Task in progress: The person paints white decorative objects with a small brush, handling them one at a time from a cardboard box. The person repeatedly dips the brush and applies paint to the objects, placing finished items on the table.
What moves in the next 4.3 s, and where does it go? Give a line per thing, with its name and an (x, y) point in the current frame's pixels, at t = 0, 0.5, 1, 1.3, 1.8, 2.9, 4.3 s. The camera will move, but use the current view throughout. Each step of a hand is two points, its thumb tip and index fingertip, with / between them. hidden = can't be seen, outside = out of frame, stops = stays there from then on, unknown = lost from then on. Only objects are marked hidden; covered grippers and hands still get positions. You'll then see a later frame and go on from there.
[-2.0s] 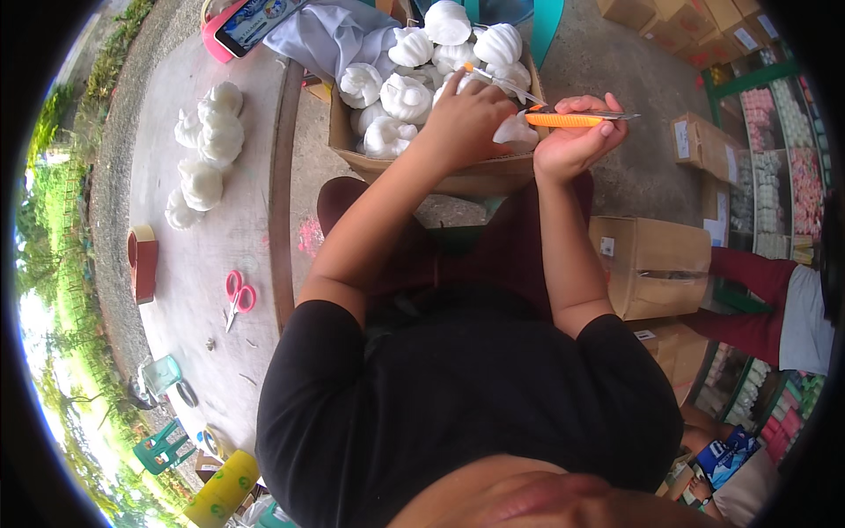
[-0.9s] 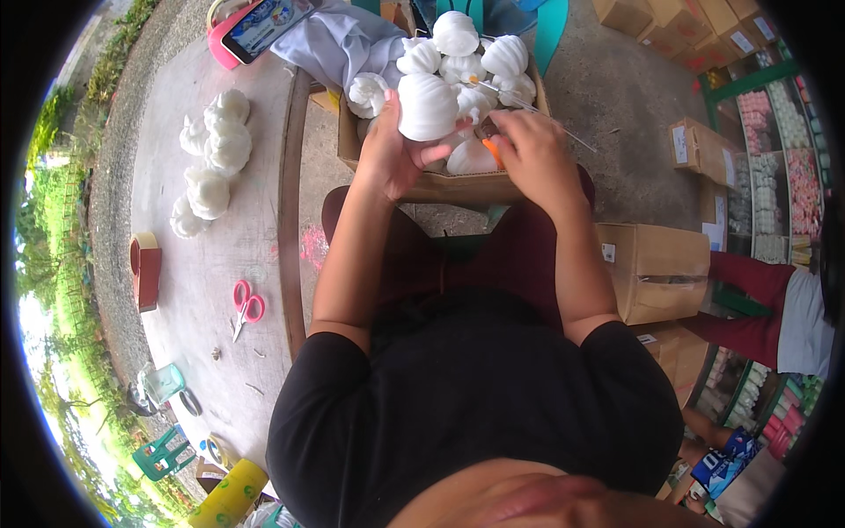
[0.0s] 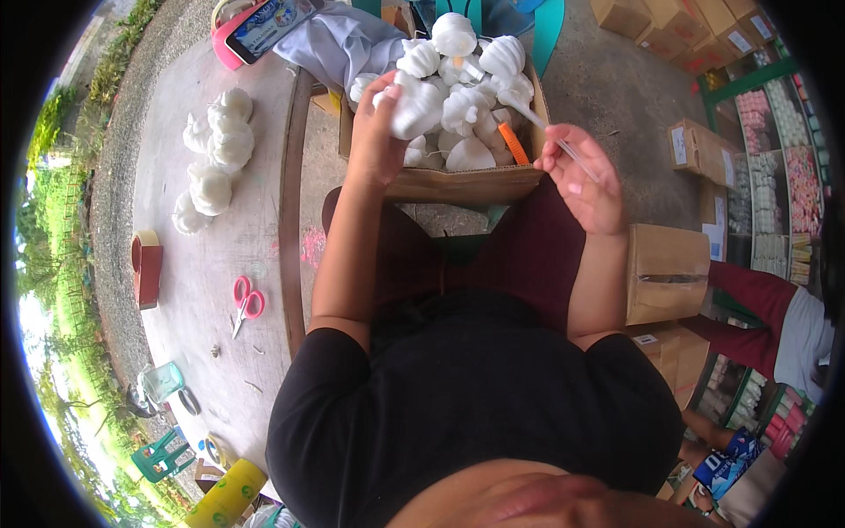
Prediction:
clear-handled paintbrush: (539, 123) (550, 146) (537, 143) (529, 161) (539, 164) (544, 166) (548, 131)
white ridged figurine: (411, 107) (439, 114) (445, 121) (448, 123) (450, 125) (436, 117) (444, 125)
left hand: (395, 86)/(405, 74) (463, 148)/(432, 86) (464, 150)/(439, 93) (466, 153)/(441, 94) (470, 158)/(443, 100) (465, 146)/(429, 93) (464, 151)/(438, 96)
right hand: (561, 162)/(555, 135) (578, 157)/(566, 144) (509, 137)/(511, 132) (500, 139)/(511, 135) (510, 139)/(516, 137) (508, 146)/(508, 141) (540, 121)/(530, 121)

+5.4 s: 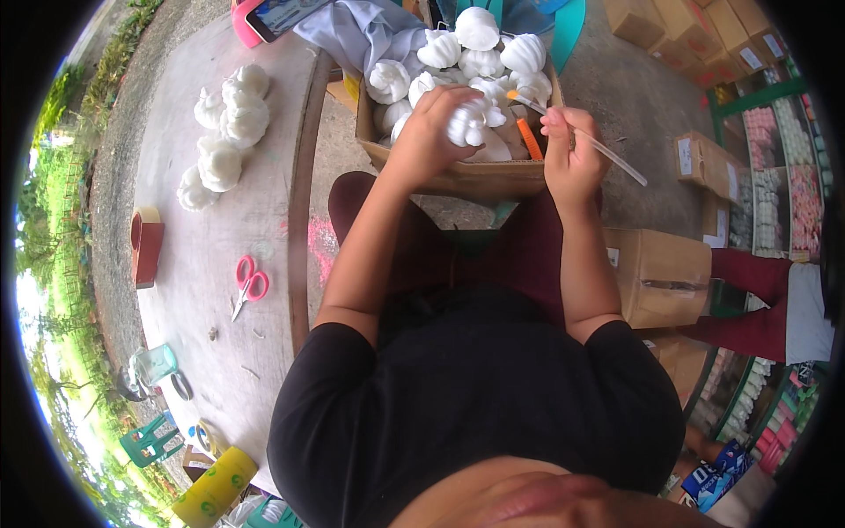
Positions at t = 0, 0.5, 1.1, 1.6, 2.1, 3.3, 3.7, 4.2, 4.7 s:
clear-handled paintbrush: (578, 131) (574, 138) (578, 146) (568, 137) (554, 154) (585, 132) (560, 129) (551, 119) (559, 135)
white ridged figurine: (466, 124) (467, 123) (475, 124) (476, 125) (452, 110) (439, 102) (432, 102) (426, 102) (416, 96)
left hand: (478, 144)/(477, 96) (473, 142)/(477, 97) (473, 141)/(484, 100) (474, 143)/(486, 99) (481, 146)/(455, 84) (444, 105)/(435, 80) (438, 108)/(430, 76) (415, 110)/(420, 73) (380, 92)/(414, 73)
right hand: (553, 116)/(554, 118) (551, 127)/(551, 125) (536, 132)/(540, 132) (532, 127)/(537, 125) (532, 135)/(531, 127) (577, 129)/(559, 121) (570, 125)/(550, 120) (565, 114)/(545, 112) (562, 132)/(540, 124)

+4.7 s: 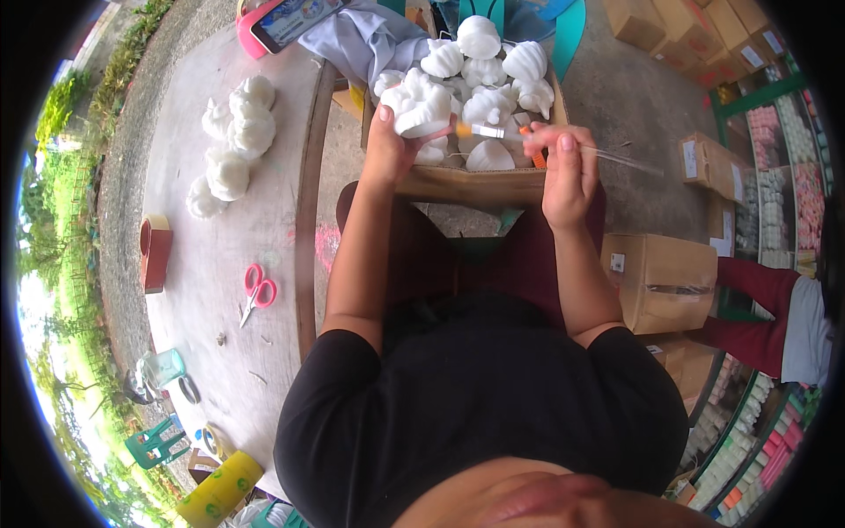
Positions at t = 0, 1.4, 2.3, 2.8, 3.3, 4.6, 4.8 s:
clear-handled paintbrush: (560, 143) (525, 149) (497, 151) (510, 169) (518, 166) (517, 177) (589, 151)
white ridged figurine: (419, 107) (405, 94) (403, 97) (435, 85) (426, 87) (408, 105) (441, 109)
left hand: (383, 104)/(416, 83) (392, 100)/(407, 76) (360, 82)/(412, 70) (389, 74)/(457, 67) (385, 81)/(450, 66) (386, 87)/(445, 80) (406, 94)/(449, 79)
right hand: (562, 140)/(541, 133) (513, 145)/(501, 138) (471, 136)/(467, 126) (480, 151)/(483, 142) (484, 149)/(491, 138) (503, 159)/(497, 155) (585, 143)/(575, 134)

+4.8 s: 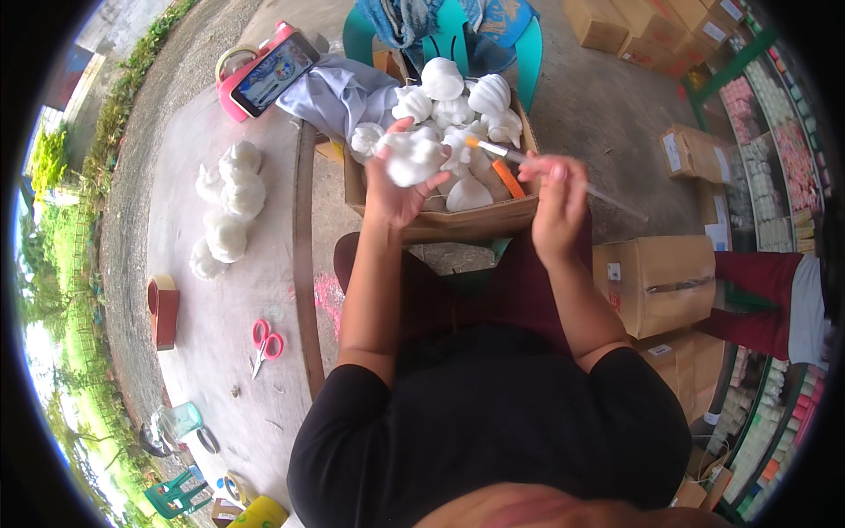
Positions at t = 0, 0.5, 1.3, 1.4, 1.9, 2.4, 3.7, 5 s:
clear-handled paintbrush: (557, 174) (576, 223) (521, 190) (520, 189) (565, 195) (563, 190) (563, 185) (529, 111)
white ridged figurine: (413, 157) (459, 164) (333, 217) (319, 223) (263, 252) (226, 217) (181, 227) (173, 208)
left hand: (379, 148)/(418, 126) (473, 195)/(442, 130) (278, 206)/(233, 207) (282, 212)/(238, 214) (300, 246)/(254, 236) (245, 209)/(206, 209) (181, 212)/(175, 216) (464, 169)/(451, 131)
right hand: (552, 168)/(542, 161) (528, 208)/(531, 198) (503, 189)/(509, 182) (504, 190)/(508, 182) (543, 189)/(537, 183) (544, 186)/(537, 181) (545, 180)/(540, 176) (506, 111)/(505, 107)

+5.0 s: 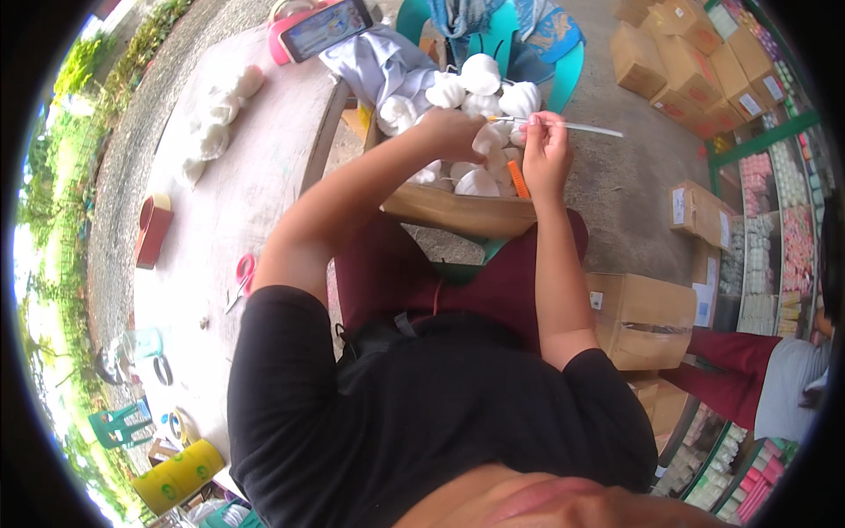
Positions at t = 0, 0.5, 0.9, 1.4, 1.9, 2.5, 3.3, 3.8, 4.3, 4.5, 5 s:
clear-handled paintbrush: (554, 124) (553, 167) (546, 179) (547, 173) (533, 154) (537, 181) (530, 193) (525, 209) (530, 198) (526, 204) (533, 192)
white ridged figurine: (486, 136) (456, 115) (467, 130) (461, 134) (460, 140) (465, 157) (475, 157) (473, 152) (470, 151) (471, 149) (473, 144)
left hand: (480, 164)/(477, 127) (440, 96)/(456, 93) (449, 105)/(471, 111) (437, 99)/(469, 112) (443, 103)/(473, 118) (458, 120)/(483, 143) (473, 122)/(480, 136) (482, 134)/(481, 137) (477, 131)/(482, 132) (481, 138)/(481, 130) (470, 126)/(479, 122)
right hand: (533, 119)/(533, 116) (529, 154)/(532, 141) (515, 156)/(514, 151) (519, 152)/(516, 139) (512, 142)/(504, 136) (503, 156)/(503, 151) (510, 174)/(517, 169) (502, 183)/(506, 181) (506, 182)/(510, 181) (498, 180)/(504, 177) (508, 177)/(511, 172)

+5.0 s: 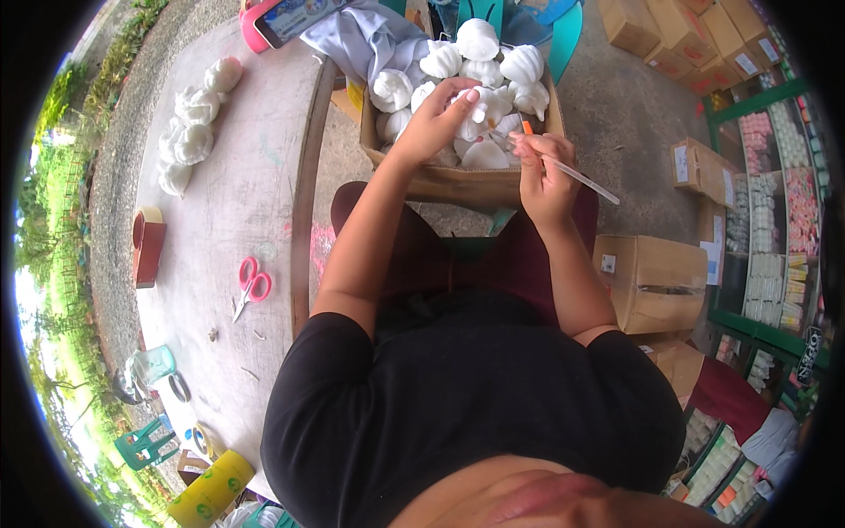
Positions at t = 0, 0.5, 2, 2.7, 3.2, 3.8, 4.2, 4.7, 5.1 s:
clear-handled paintbrush: (549, 160) (567, 161) (549, 172) (530, 202) (540, 170) (539, 178) (535, 180) (537, 164) (527, 178)
white ridged figurine: (478, 112) (478, 112) (470, 113) (476, 115) (478, 123) (462, 100) (456, 103) (467, 99) (472, 106)
left hand: (473, 93)/(480, 89) (478, 89)/(485, 88) (454, 78)/(478, 85) (468, 87)/(482, 96) (482, 103)/(476, 97) (439, 76)/(469, 70) (457, 88)/(463, 76) (450, 73)/(473, 82) (455, 79)/(477, 86)
right hand: (521, 145)/(524, 140) (530, 138)/(536, 138) (524, 156)/(525, 152) (499, 177)/(504, 174) (504, 149)/(507, 146) (514, 157)/(509, 150) (513, 152)/(508, 141) (515, 139)/(513, 134) (506, 153)/(507, 146)

